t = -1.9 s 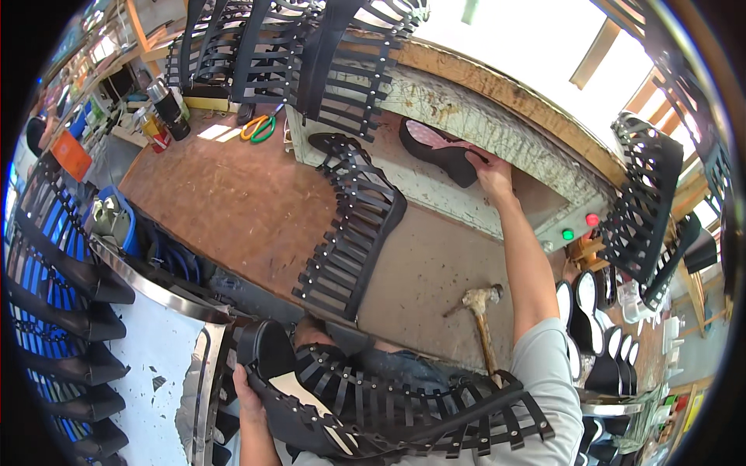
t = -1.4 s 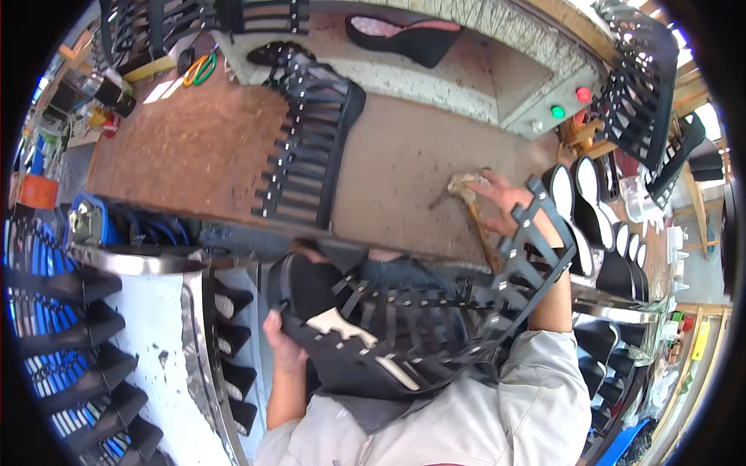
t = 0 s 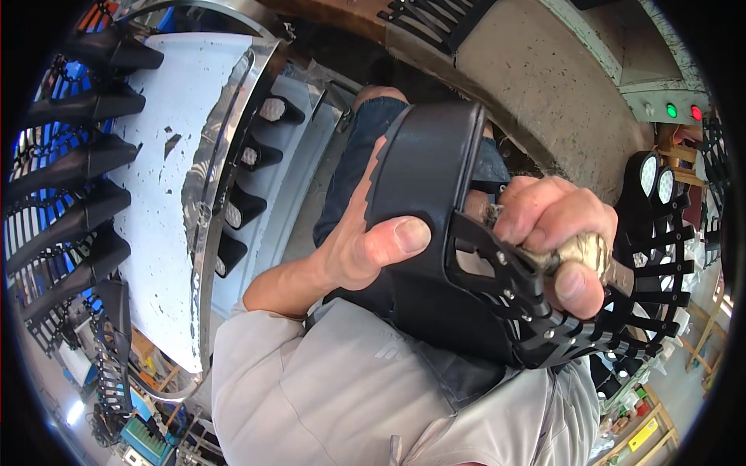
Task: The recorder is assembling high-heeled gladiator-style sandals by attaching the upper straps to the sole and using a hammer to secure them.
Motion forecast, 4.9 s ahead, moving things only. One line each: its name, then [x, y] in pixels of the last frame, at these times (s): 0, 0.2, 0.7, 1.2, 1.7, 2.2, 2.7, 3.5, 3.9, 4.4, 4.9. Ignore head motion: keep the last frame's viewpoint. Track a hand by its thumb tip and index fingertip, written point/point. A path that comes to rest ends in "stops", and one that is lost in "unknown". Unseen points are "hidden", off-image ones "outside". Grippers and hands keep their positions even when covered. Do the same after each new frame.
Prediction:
black gladiator wedge sandal: [478, 262] [485, 256] [464, 256] [495, 264] [468, 255] [494, 265] [494, 260] [471, 250] [531, 247] [554, 325] [596, 254]
hammer with taped wooden handle: [565, 254] [572, 276] [566, 210] [588, 240] [549, 347] [571, 284] [559, 290] hidden hidden hidden hidden
left hand: [421, 231]/[452, 139] [429, 229]/[447, 151] [457, 124]/[478, 92] [492, 170]/[476, 115] [430, 141]/[430, 128] [482, 177]/[469, 132] [493, 183]/[482, 124] [397, 277]/[405, 203] [445, 259]/[462, 186] [456, 327]/[479, 274] [500, 305]/[517, 199]
right hand: [570, 280]/[539, 233] [554, 315]/[534, 271] [581, 199]/[531, 171] [573, 276]/[535, 257] [521, 368]/[508, 340] [552, 316]/[536, 276] [528, 293]/[531, 255] [501, 218]/[496, 207] [494, 175]/[487, 164] [491, 250]/[483, 233] [559, 211]/[550, 188]

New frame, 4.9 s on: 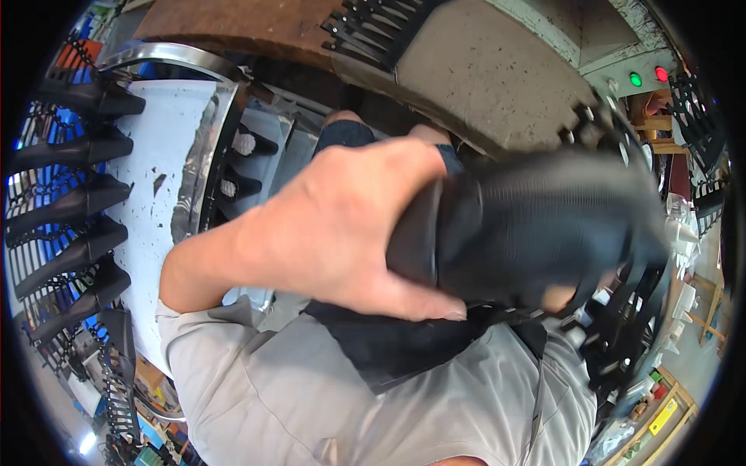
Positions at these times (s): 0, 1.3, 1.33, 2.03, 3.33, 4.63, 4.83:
black gladiator wedge sandal: [530, 239] [456, 218] [446, 214] [437, 224] [448, 228] [437, 222] [439, 226]
hammer with taped wooden handle: hidden [492, 231] [481, 232] [490, 237] [489, 284] [515, 293] [494, 329]
left hand: [431, 301]/[431, 197] [402, 148]/[409, 174] [399, 144]/[407, 176] [383, 93]/[408, 140] [353, 213]/[400, 206] [321, 220]/[371, 207] [322, 231]/[371, 221]
right hand: [505, 203]/[493, 181] [487, 239]/[456, 221] [486, 252]/[456, 229] [525, 254]/[476, 210] [484, 301]/[464, 292] [485, 327]/[457, 272] [457, 359]/[454, 308]

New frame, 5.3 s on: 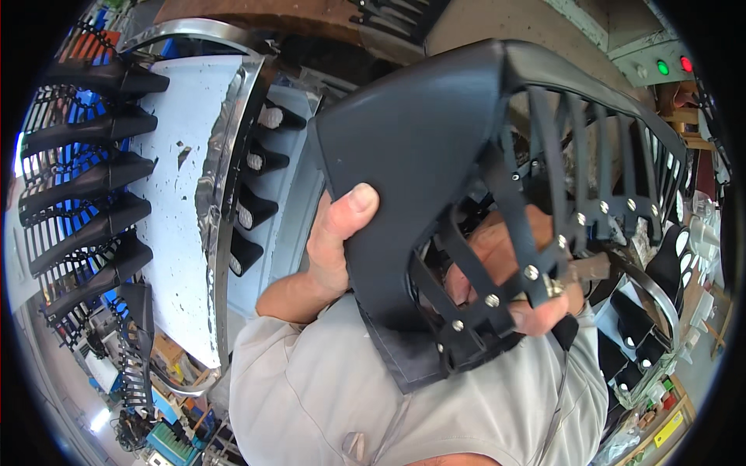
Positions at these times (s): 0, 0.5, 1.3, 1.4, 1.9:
black gladiator wedge sandal: [472, 192] [360, 54] [228, 180] [179, 232] [169, 384]
hammer with taped wooden handle: [551, 280] [567, 92] [568, 196] [559, 249] hidden
left hand: [358, 182]/[407, 167] [266, 103]/[352, 60] [212, 220]/[233, 155] [188, 285]/[182, 229] [188, 356]/[190, 373]
right hand: [497, 321]/[476, 300] [571, 101]/[566, 75] [457, 330]/[421, 288] [379, 244]/[305, 144] [267, 193]/[258, 183]

